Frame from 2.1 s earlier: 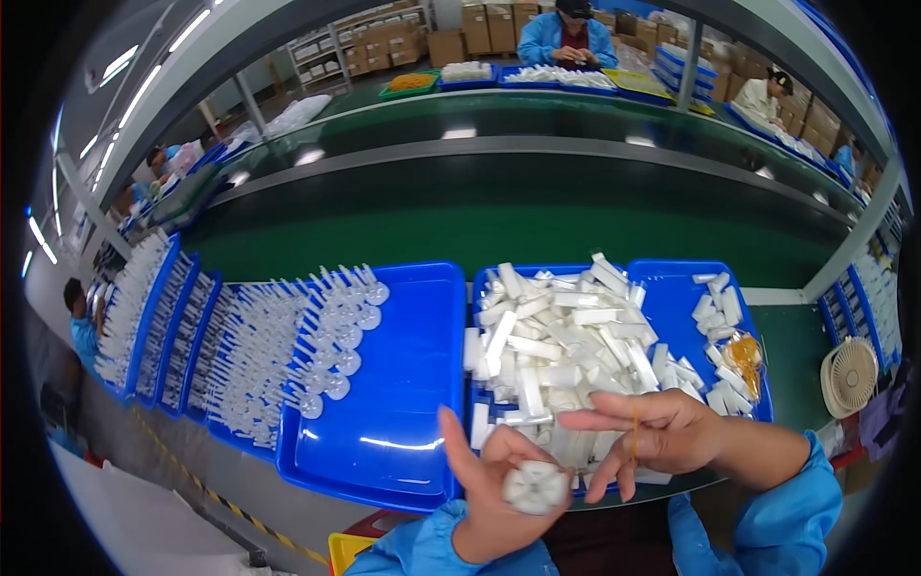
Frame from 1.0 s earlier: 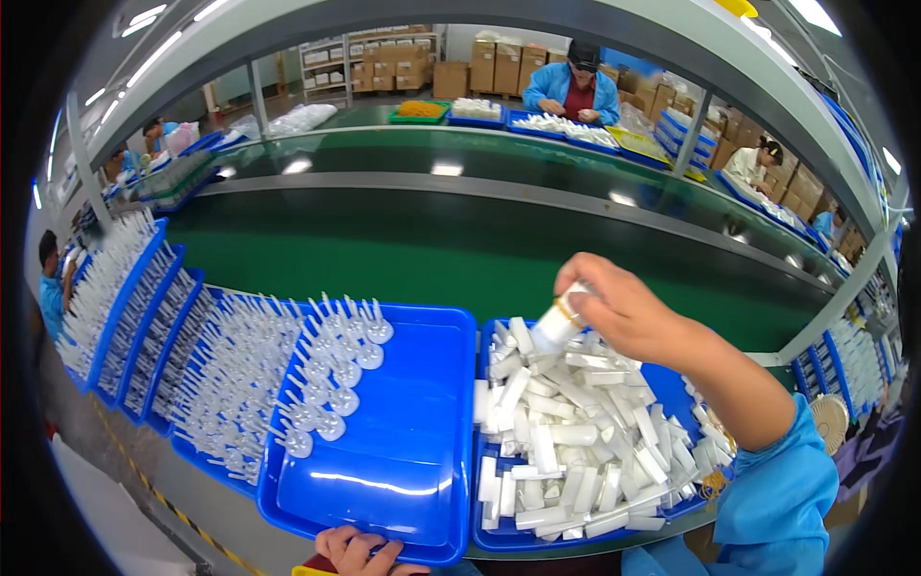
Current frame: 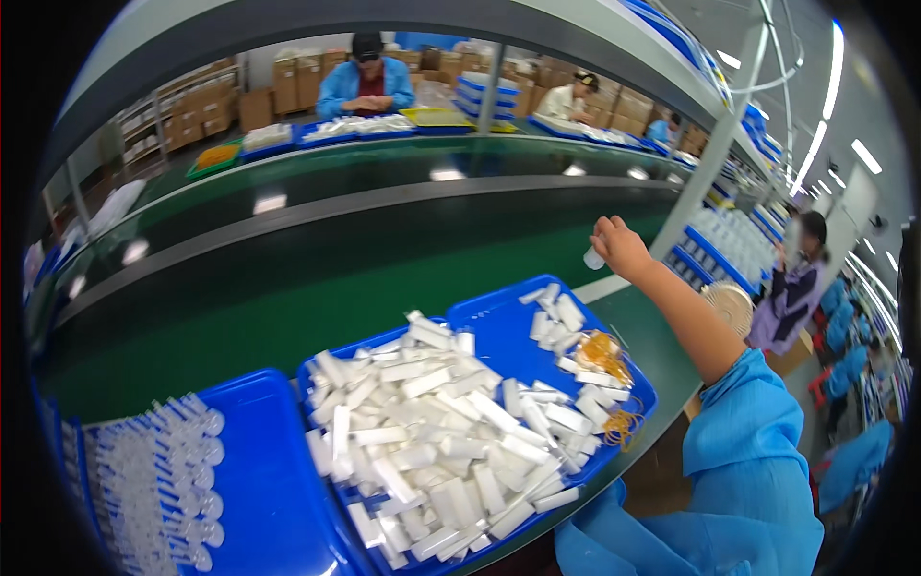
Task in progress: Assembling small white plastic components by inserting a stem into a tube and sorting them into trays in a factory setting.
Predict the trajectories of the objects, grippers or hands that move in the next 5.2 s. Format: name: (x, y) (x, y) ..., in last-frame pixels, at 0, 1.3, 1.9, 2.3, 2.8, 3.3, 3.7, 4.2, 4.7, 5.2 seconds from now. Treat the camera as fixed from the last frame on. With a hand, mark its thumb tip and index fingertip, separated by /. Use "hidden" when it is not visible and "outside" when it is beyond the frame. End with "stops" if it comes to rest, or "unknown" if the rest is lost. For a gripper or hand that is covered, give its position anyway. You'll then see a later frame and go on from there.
banded bundle of white tubes: (597, 253) (582, 272) (379, 379) (236, 394) (234, 394) (234, 394) (234, 394) (239, 295) (549, 151) (692, 257)
blue tray of pronged bases: (252, 482) (231, 461) (165, 536) (149, 567) (151, 566) (141, 566) hidden hidden (203, 517) (255, 501)
empty blue tray: hidden hidden (277, 499) (277, 499) (277, 499) (272, 504) (269, 501) (238, 431) (497, 267) (651, 369)
yellow rubber band: hidden hidden hidden hidden (240, 401) (240, 401) (240, 401) (237, 303) (548, 153) (693, 258)
right hand: (591, 242)/(596, 234) (581, 259)/(582, 260) (363, 379)/(362, 351) (227, 406)/(218, 379) (257, 388)/(250, 355) (265, 379)/(261, 363) (270, 383)/(271, 364) (269, 296)/(259, 288) (569, 167)/(548, 157) (693, 263)/(682, 250)

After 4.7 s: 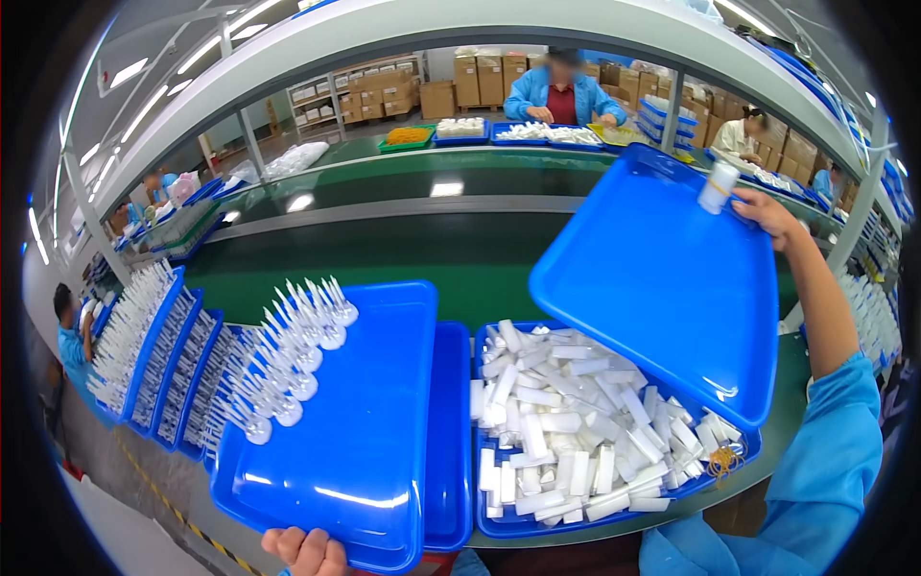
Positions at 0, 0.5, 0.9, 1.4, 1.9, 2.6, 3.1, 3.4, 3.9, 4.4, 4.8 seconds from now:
banded bundle of white tubes: (718, 187) (822, 312) (822, 367) (796, 315) (779, 301) (789, 324) (782, 334) (782, 334) (775, 320) stops
blue tray of pronged bases: (334, 420) (384, 427) (439, 406) stops
empty blue tray: (665, 281) (764, 409) (756, 467) (718, 409) (754, 394) (775, 373) (765, 385) (771, 374) stops
pronged plastic base for tubes: hidden hidden hidden hidden hidden hidden hidden hidden hidden (325, 426) (338, 443)
yellow rubber band: (717, 189) (822, 313) (821, 370) (797, 320) (786, 306) hidden hidden hidden hidden hidden hidden
left hand: (326, 544)/(334, 544) (396, 538)/(380, 527) (583, 566)/(588, 499) (663, 514)/(665, 473) (712, 509)/(694, 461) (413, 520)/(418, 506) (399, 514)/(397, 493) (387, 506)/(379, 479) (366, 480)/(361, 444) (332, 445)/(329, 420) (346, 461)/(337, 441)
right hand: (733, 205)/(717, 193) (821, 319)/(816, 304) (819, 369)/(813, 349) (859, 412)/(828, 390) (815, 456)/(817, 428) (817, 426)/(816, 416) (809, 435)/(807, 439) (802, 381)/(814, 369) (766, 329)/(778, 328) (713, 350)/(712, 326) (608, 380)/(593, 363)

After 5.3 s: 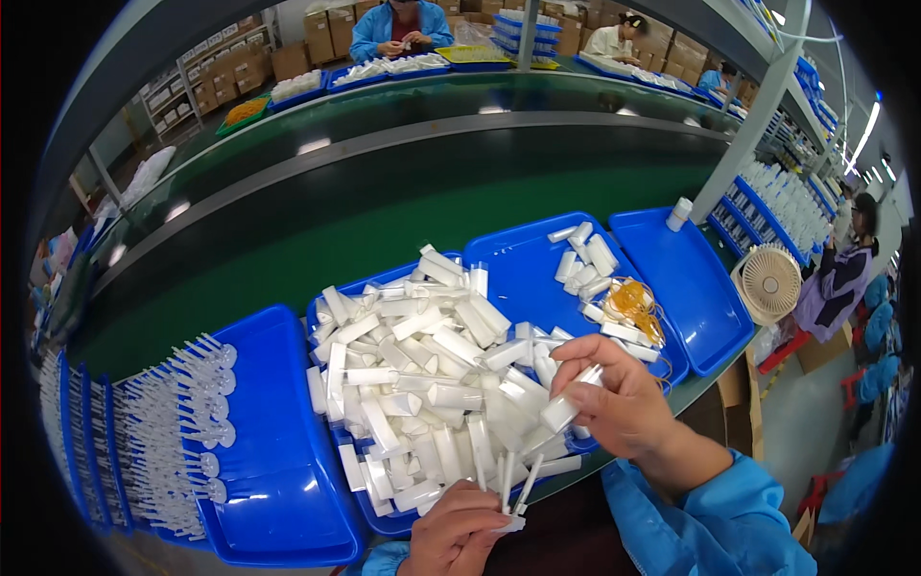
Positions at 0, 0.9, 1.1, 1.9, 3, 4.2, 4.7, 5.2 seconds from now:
pronged plastic base for tubes: (511, 507) (528, 498) (526, 499) (505, 508) (510, 499) (476, 495) (495, 491) (497, 505)
white plastic tube: (571, 399) (563, 424) (562, 443) (530, 482) (539, 478) (497, 466) (520, 466) hidden
white plastic tube: hidden hidden hidden hidden hidden (470, 343) (514, 395) (533, 433)
left hand: (509, 528)/(503, 517) (520, 527)/(516, 497) (526, 516)/(525, 511) (502, 519)/(492, 506) (507, 513)/(515, 512) (477, 512)/(467, 504) (495, 501)/(492, 495) (495, 517)/(498, 514)
right hand: (571, 394)/(552, 360) (562, 409)/(555, 406) (565, 425)/(567, 416) (535, 484)/(520, 458) (539, 407)/(535, 403) (477, 351)/(473, 327) (509, 392)/(495, 377) (522, 436)/(520, 416)

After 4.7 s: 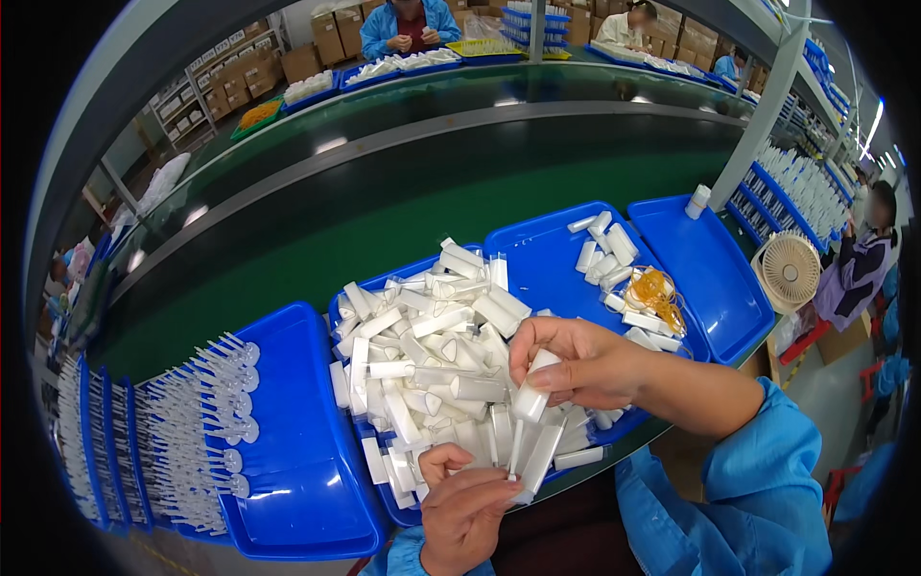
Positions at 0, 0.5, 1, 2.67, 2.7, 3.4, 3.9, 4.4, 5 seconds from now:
pronged plastic base for tubes: (515, 482) (516, 492) (478, 491) (525, 481) (530, 485) (549, 486) (561, 512) (561, 493) (526, 473)
white plastic tube: (535, 386) (553, 424) (502, 469) hidden hidden hidden hidden hidden hidden
white plastic tube: hidden hidden hidden (545, 402) (551, 408) (558, 470) hidden hidden hidden
yellow rubber band: hidden hidden hidden hidden hidden hidden hidden (664, 377) (619, 397)
left hand: (516, 493)/(512, 486) (515, 508)/(518, 505) (495, 502)/(470, 492) (525, 500)/(525, 495) (526, 500)/(526, 496) (552, 505)/(494, 463) (547, 575)/(581, 463) (585, 527)/(566, 517) (555, 480)/(531, 468)
right hand: (530, 382)/(516, 368) (543, 427)/(540, 407) (508, 476)/(490, 450) (542, 408)/(542, 388) (547, 411)/(547, 392) (552, 478)/(551, 461) (558, 566)/(535, 542) (661, 383)/(667, 359) (596, 415)/(602, 405)

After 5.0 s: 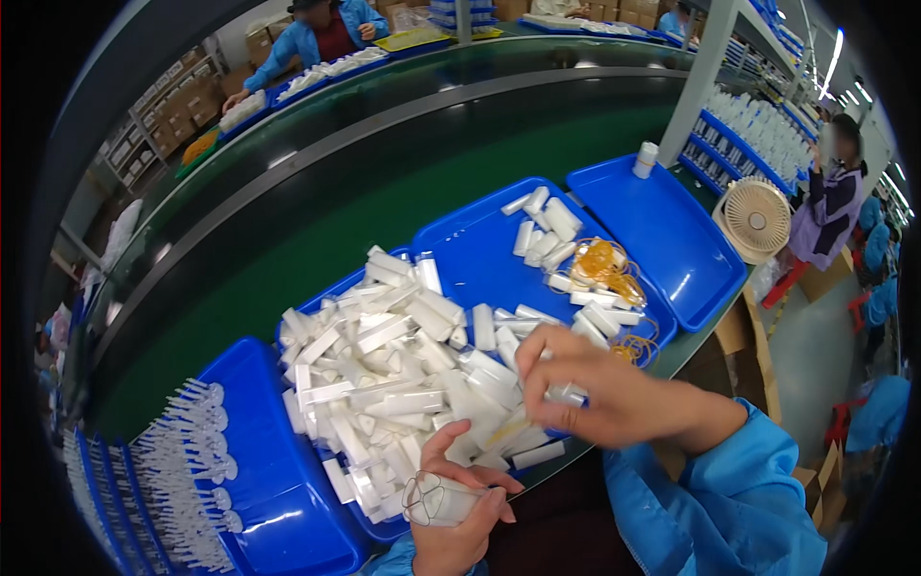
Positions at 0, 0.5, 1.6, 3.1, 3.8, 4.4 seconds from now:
pronged plastic base for tubes: (443, 500) (473, 500) (634, 163) (621, 166) stops
pronged plastic base for tubes: hidden hidden hidden (512, 510) (513, 503) (496, 496)
white plastic tube: hidden hidden hidden (525, 397) (541, 439) (508, 466)
yellow rubber band: (558, 396) (450, 510) hidden hidden hidden hidden
left hand: (502, 490)/(477, 479) (507, 501)/(410, 432) (258, 554)/(246, 542) (507, 524)/(510, 521) (510, 521)/(515, 518) (500, 506)/(479, 491)
right hand: (535, 418)/(540, 407) outside/(478, 570) (634, 156)/(636, 141) (526, 379)/(495, 346) (542, 413)/(540, 412) (518, 412)/(490, 381)

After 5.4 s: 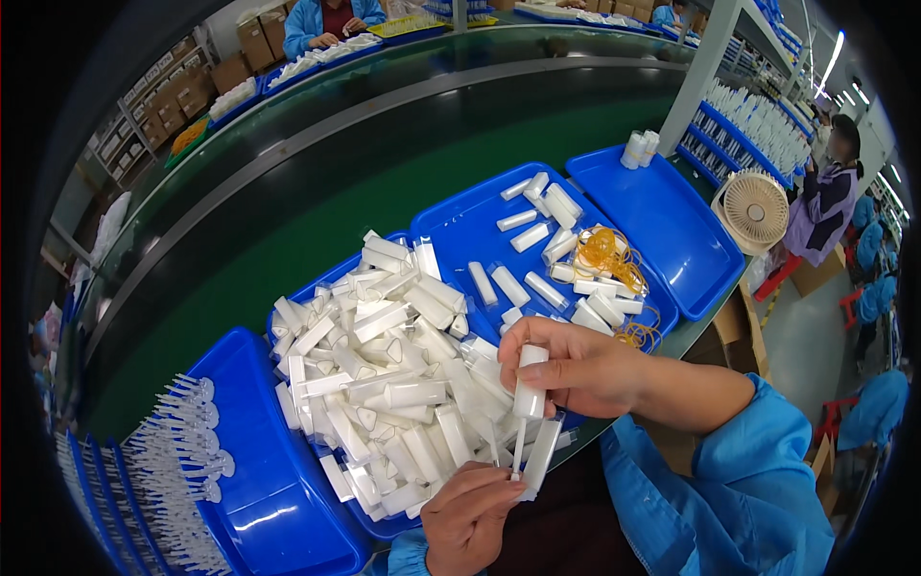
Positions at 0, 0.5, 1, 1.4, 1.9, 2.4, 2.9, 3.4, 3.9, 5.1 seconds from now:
pronged plastic base for tubes: (515, 478) (528, 488) (515, 476) (505, 483) (506, 490) (518, 487) (528, 490) (512, 492) (500, 503) (529, 501)
white plastic tube: (541, 455) (556, 466) hidden hidden hidden hidden hidden hidden hidden hidden
white plastic tube: (531, 382) (552, 411) (535, 442) (519, 441) (531, 454) (549, 456) hidden hidden hidden hidden
white plastic tube: (545, 291) (545, 291) (545, 291) (539, 293) (532, 295) (534, 401) (565, 432) (527, 461) (512, 466) (557, 467)
white plastic tube: (482, 284) (482, 284) (482, 284) (482, 284) (482, 284) (482, 284) (482, 284) (482, 284) (486, 287) (535, 414)
left hand: (512, 492)/(517, 487) (520, 499)/(525, 494) (513, 486)/(497, 471) (509, 496)/(500, 485) (511, 511)/(503, 497) (521, 502)/(524, 495) (521, 512)/(534, 516) (519, 503)/(492, 481) (510, 515)/(497, 508) (537, 516)/(533, 501)
right hand: (524, 370)/(500, 358) (547, 386)/(544, 390) (528, 432)/(527, 423) (541, 321)/(533, 296) (534, 314)/(519, 290) (545, 419)/(521, 405) (561, 448)/(553, 438) (527, 483)/(523, 469) (501, 290)/(485, 289) (527, 412)/(526, 395)

